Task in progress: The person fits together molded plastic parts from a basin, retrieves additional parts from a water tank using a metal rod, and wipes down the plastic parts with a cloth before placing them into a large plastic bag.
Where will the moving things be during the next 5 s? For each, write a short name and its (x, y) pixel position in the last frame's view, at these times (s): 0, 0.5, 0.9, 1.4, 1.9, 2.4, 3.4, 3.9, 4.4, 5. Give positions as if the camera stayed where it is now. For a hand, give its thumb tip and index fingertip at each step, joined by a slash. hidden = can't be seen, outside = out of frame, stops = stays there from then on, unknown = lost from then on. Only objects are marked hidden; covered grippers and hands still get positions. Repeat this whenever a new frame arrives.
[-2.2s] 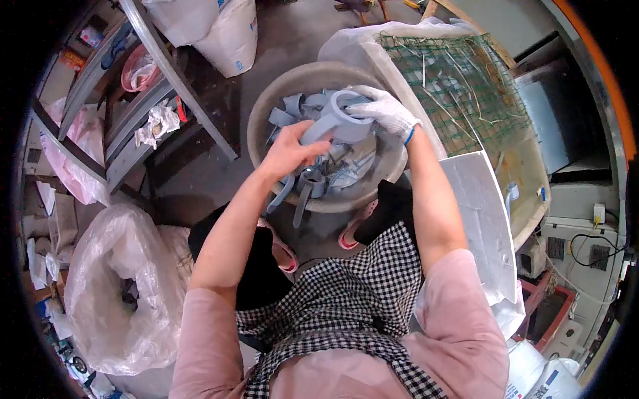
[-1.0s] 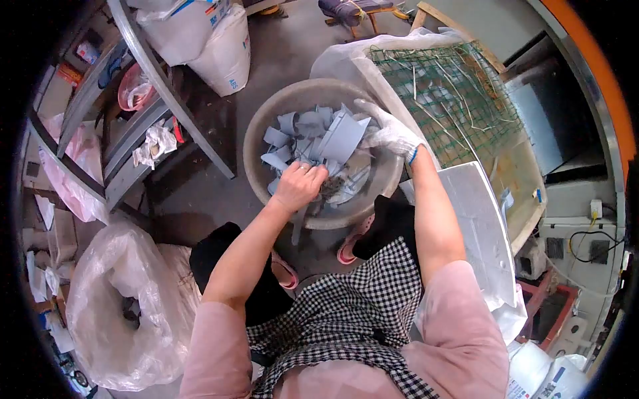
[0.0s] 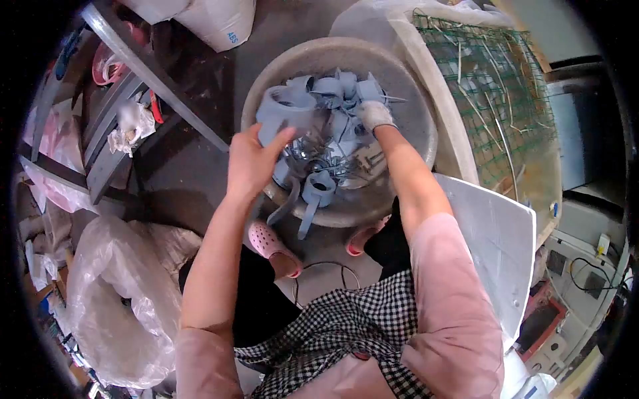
blue-gray plastic jug top with handle: (285, 112) (265, 112) (245, 108) (245, 98) (294, 133) (329, 138) (328, 147) (328, 142) (317, 139) (314, 141)
blue-gray plastic jug top with handle: (349, 125) (356, 131) (388, 124) (374, 197) (367, 221) (373, 263) (378, 212) (374, 202) (359, 202) (369, 198)
left hand: (293, 128)/(281, 129) (263, 121)/(261, 135) (246, 119)/(245, 134) (251, 120)/(250, 125) (296, 164)/(287, 144) (318, 205)/(305, 174) (333, 209)/(322, 170) (336, 205)/(322, 169) (327, 198)/(314, 161) (322, 202)/(309, 168)
right hand: (358, 111)/(361, 110) (360, 134)/(367, 138) (402, 123)/(401, 120) (392, 148)/(375, 122) (377, 164)/(358, 138) (377, 194)/(359, 177) (374, 155)/(359, 139) (370, 139)/(362, 125) (366, 147)/(356, 127) (369, 141)/(362, 122)

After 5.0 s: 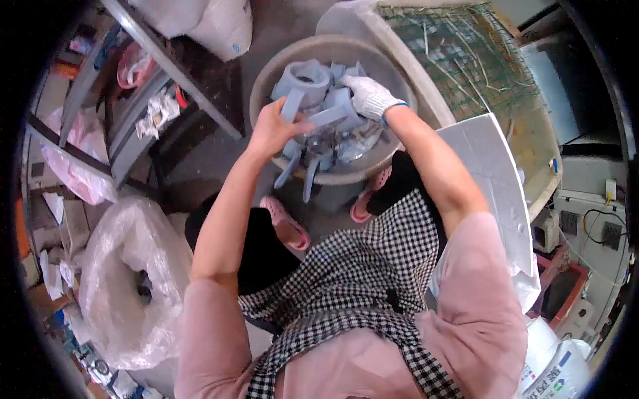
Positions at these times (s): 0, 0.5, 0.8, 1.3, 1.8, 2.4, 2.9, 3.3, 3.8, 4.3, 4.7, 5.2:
blue-gray plastic jug top with handle: (302, 85) (291, 65) (292, 66) (293, 67) (251, 75) (242, 77) (225, 73) (193, 75) (195, 80) (254, 56) (257, 57) (259, 60)
blue-gray plastic jug top with handle: (341, 109) (330, 84) (330, 79) (334, 79) (340, 113) (344, 97) (340, 148) (343, 153) (347, 158) stops
blue-gray plastic jug top with handle: hidden hidden hidden hidden hidden hidden hidden (277, 66) (269, 71) (306, 50) (295, 60) (286, 67)
left hand: (312, 127)/(301, 108) (315, 114)/(299, 102) unknown
right hand: (349, 95)/(342, 84) (336, 95)/(346, 70) (335, 86)/(344, 67) (342, 81)/(345, 69) (350, 120)/(344, 108) (348, 112)/(344, 77) (353, 153)/(348, 131) (336, 145)/(330, 139) (302, 82)/(310, 71) (344, 61)/(342, 59) (342, 50)/(329, 66) (319, 67)/(317, 65)

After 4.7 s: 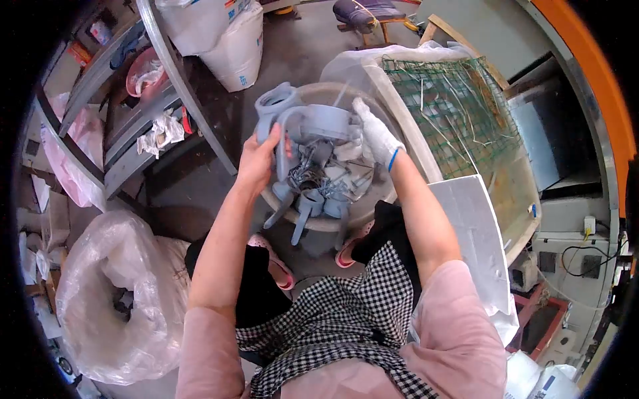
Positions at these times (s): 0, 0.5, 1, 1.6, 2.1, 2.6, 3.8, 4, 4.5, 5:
blue-gray plastic jug top with handle: (277, 106) (279, 109) (278, 115) (296, 113) (273, 98) (258, 108) (241, 171) (241, 172) (226, 113) (275, 111)
blue-gray plastic jug top with handle: (321, 124) (318, 135) (316, 136) (339, 146) (333, 138) (317, 139) (273, 166) stops
blue-gray plastic jug top with handle: hidden hidden hidden hidden hidden hidden (292, 145) (295, 138) (328, 107) (323, 127)
left hand: (283, 126)/(286, 134) (279, 126)/(289, 135) (300, 131)/(308, 131) (299, 173)/(304, 163) (283, 158)/(288, 150) (264, 164)/(270, 157) (264, 193)/(261, 192) (262, 195)/(260, 192) (253, 134)/(253, 133) (299, 160)/(295, 151)
right hand: (352, 108)/(336, 121) (330, 123)/(327, 120) (342, 109)/(338, 115) (377, 105)/(349, 112) (394, 93)/(354, 111) (357, 133)/(329, 118) (291, 157)/(288, 153) (300, 147)/(303, 129) (350, 99)/(335, 97) (345, 114)/(329, 118)

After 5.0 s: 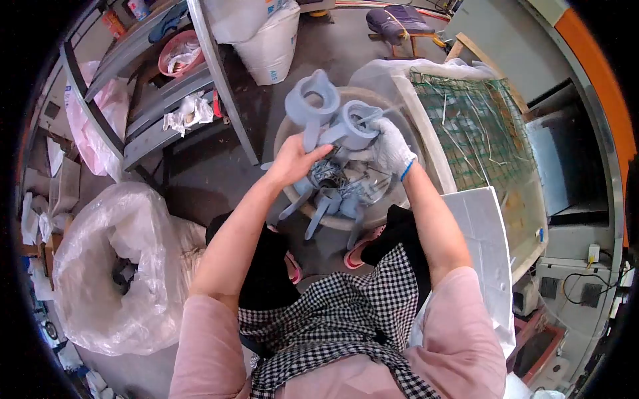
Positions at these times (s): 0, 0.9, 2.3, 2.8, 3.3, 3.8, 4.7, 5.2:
blue-gray plastic jug top with handle: (313, 103) (175, 128) hidden hidden hidden hidden hidden hidden
blue-gray plastic jug top with handle: (354, 125) (222, 125) hidden hidden hidden hidden hidden hidden
blue-gray plastic jug top with handle: hidden hidden (371, 136) (357, 151) (349, 143) (355, 146) (305, 119) (295, 116)
left hand: (330, 151)/(326, 144) (193, 171)/(191, 179) (324, 132)/(335, 135) (331, 144)/(324, 143) (323, 134)/(320, 149) (336, 142)/(325, 148) (318, 115)/(319, 130) (302, 119)/(303, 131)
right hand: (375, 115)/(359, 118) (394, 154)/(392, 147) (392, 128)/(381, 131) (378, 134)/(367, 124) (360, 163)/(363, 132) (366, 172)/(363, 147) (385, 120)/(387, 120) (376, 183)/(383, 179)

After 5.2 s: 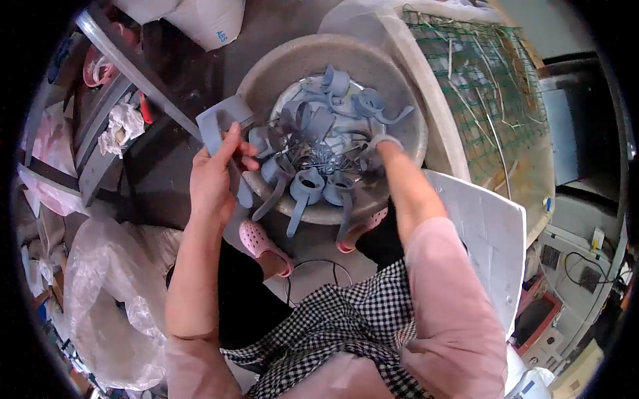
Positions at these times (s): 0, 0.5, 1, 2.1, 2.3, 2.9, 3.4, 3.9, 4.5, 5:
blue-gray plastic jug top with handle: (224, 123) (221, 127) (249, 132) (277, 103) (289, 100) (293, 123) (224, 151) (198, 130) (197, 121) (244, 113)
blue-gray plastic jug top with handle: (361, 156) (362, 112) (350, 95) (344, 118) (349, 121) (336, 132) (276, 156) stops
blue-gray plastic jug top with handle: hidden hidden hidden hidden hidden hidden (333, 85) (334, 105) (358, 97) (338, 111)
left hand: (234, 125)/(242, 139) (253, 123)/(260, 129) (241, 132)/(282, 124) (320, 201)/(309, 185) (328, 204)/(318, 184) (322, 200)/(312, 187) (262, 181)/(254, 183) (246, 153)/(242, 152) (229, 121)/(250, 121) (298, 156)/(294, 140)
right hand: (366, 154)/(374, 144) (382, 130)/(380, 109) (345, 129)/(381, 84) (358, 142)/(354, 100) (371, 140)/(360, 99) (345, 131)/(349, 118) (342, 127)/(342, 113) (340, 115)/(346, 97) (387, 89)/(374, 105) (364, 93)/(351, 93)

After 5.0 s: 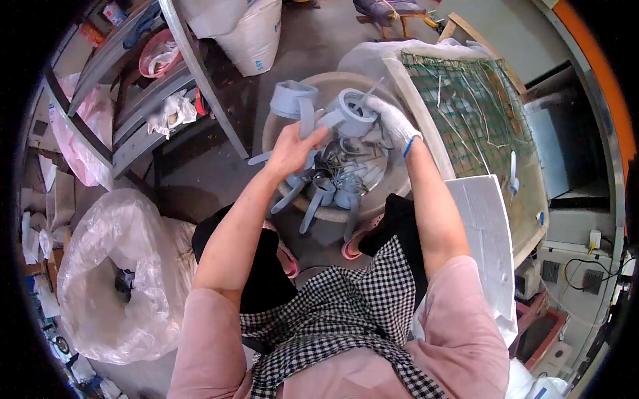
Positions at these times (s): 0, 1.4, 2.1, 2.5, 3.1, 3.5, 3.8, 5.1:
blue-gray plastic jug top with handle: (295, 103) (251, 149) (250, 92) (276, 94) (291, 129) (315, 105) (315, 115) (277, 92)
blue-gray plastic jug top with handle: (351, 113) (289, 133) stops
blue-gray plastic jug top with handle: hidden (350, 129) (386, 132) (359, 120) (343, 131) (359, 128) (353, 136) (342, 168)
left hand: (326, 131)/(322, 127) (279, 152)/(271, 152) (290, 107)/(293, 104) (306, 117)/(307, 111) (326, 111)/(327, 123) (324, 162)/(321, 151) (325, 177)/(322, 165) (297, 124)/(293, 121)
right hand: (368, 104)/(360, 106) (357, 120)/(354, 117) (381, 109)/(370, 102) (364, 111)/(353, 108) (356, 107)/(338, 117) (365, 112)/(357, 106) (357, 133)/(355, 122) (352, 161)/(363, 160)

